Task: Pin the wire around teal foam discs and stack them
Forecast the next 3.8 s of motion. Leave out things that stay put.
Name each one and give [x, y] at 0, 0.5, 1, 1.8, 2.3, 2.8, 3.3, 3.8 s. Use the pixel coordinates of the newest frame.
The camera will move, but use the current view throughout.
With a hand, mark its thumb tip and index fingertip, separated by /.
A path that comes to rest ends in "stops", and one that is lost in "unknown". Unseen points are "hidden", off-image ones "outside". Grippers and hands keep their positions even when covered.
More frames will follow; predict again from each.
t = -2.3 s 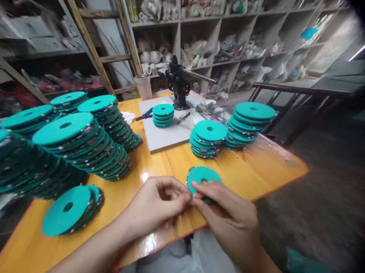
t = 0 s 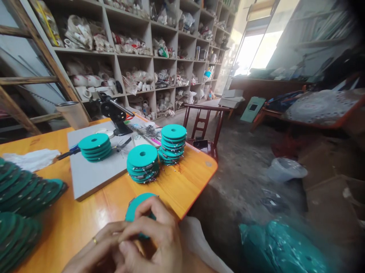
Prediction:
teal foam disc with wire: [143, 212] [137, 218] [136, 218] stops
right hand: [125, 244]/[122, 243] [132, 242]/[125, 243] [136, 234]/[132, 242] [136, 234]/[132, 239] [135, 235]/[132, 239] [135, 235]/[132, 242] stops

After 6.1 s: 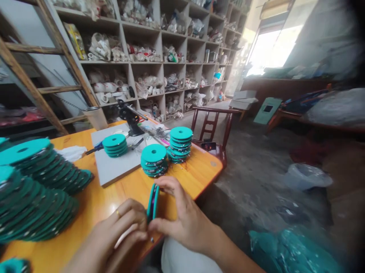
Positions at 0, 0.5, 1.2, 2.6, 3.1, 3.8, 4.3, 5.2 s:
teal foam disc with wire: [153, 203] [148, 214] [161, 206] [143, 222] [143, 230] [148, 268] outside outside
right hand: [150, 228]/[158, 186] [141, 246]/[142, 194] [149, 220]/[164, 201] [144, 235]/[144, 227] [152, 216]/[145, 210] [159, 268]/[149, 239] outside outside

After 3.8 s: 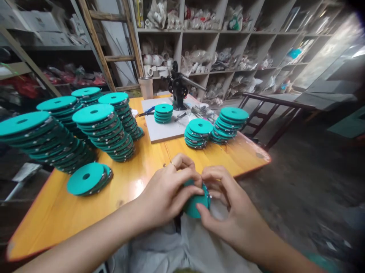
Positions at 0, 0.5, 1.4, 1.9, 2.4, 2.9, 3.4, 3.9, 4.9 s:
teal foam disc with wire: [196, 199] outside outside outside outside outside outside outside [191, 166]
left hand: [197, 189]/[198, 191] outside outside outside outside outside outside outside [191, 162]/[191, 165]
right hand: [202, 205]/[199, 182] outside outside outside outside outside outside outside [202, 154]/[187, 151]

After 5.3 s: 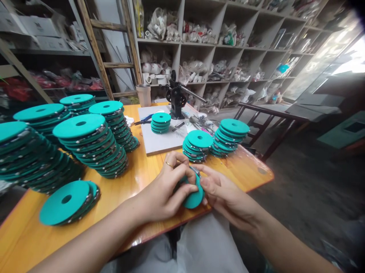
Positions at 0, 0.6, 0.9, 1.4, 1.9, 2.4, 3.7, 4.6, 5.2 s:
teal foam disc with wire: [190, 189] [148, 194] [90, 211] [64, 205] [57, 201] [64, 194] stops
teal foam disc with wire: [200, 139] [200, 140] [204, 140] [201, 140] [201, 157] [198, 179] [195, 185] stops
left hand: [195, 188]/[193, 186] [153, 231]/[149, 169] [100, 246]/[105, 179] [71, 227]/[78, 180] [32, 225]/[85, 186] [64, 219]/[88, 181] [164, 180]/[165, 188] [168, 181]/[166, 182] [181, 185]/[170, 185]
right hand: [201, 179]/[188, 170] [203, 153]/[198, 142] [195, 151]/[195, 137] [198, 152]/[193, 139] [200, 181]/[192, 161] [201, 199]/[192, 182] [182, 186]/[179, 190] [183, 185]/[181, 190] [187, 184]/[185, 190]

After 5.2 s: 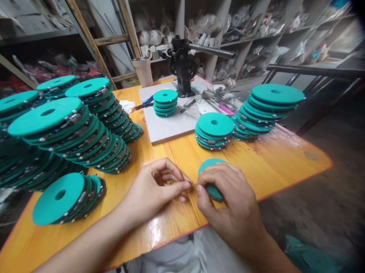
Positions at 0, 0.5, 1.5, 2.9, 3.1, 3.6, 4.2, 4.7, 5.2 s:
teal foam disc with wire: [216, 178] [216, 178] [216, 178] [209, 179] [210, 177] [210, 176] [212, 179] [205, 183] [209, 178]
left hand: [197, 185]/[181, 183] [195, 186]/[183, 178] [195, 186]/[181, 178] [175, 184]/[183, 179] [175, 184]/[189, 177] [179, 185]/[183, 188] [171, 175]/[172, 179] [172, 180]/[174, 185] [182, 181]/[185, 176]
right hand: [204, 182]/[202, 191] [204, 184]/[202, 192] [204, 186]/[202, 192] [196, 189]/[193, 178] [203, 188]/[199, 173] [205, 192]/[206, 170] [211, 192]/[206, 178] [191, 181]/[189, 186] [193, 179]/[191, 183]

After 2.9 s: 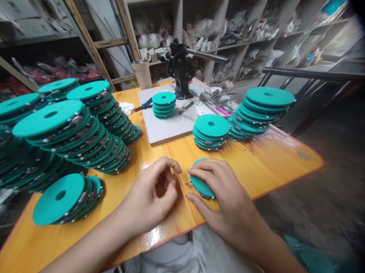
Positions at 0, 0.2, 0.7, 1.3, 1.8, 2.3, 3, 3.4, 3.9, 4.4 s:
left hand: [174, 183]/[181, 178] [173, 183]/[187, 177] [177, 184]/[181, 187] [169, 175]/[170, 179] [170, 180]/[172, 185] [179, 180]/[183, 175] [193, 181]/[196, 183] [194, 184]/[193, 185] stops
right hand: [193, 188]/[191, 177] [200, 187]/[197, 173] [202, 190]/[203, 170] [207, 191]/[203, 177] [189, 180]/[186, 185] [190, 179]/[188, 182] [201, 174]/[201, 181] [201, 183]/[202, 189] [200, 185]/[203, 190] [199, 182]/[201, 188]

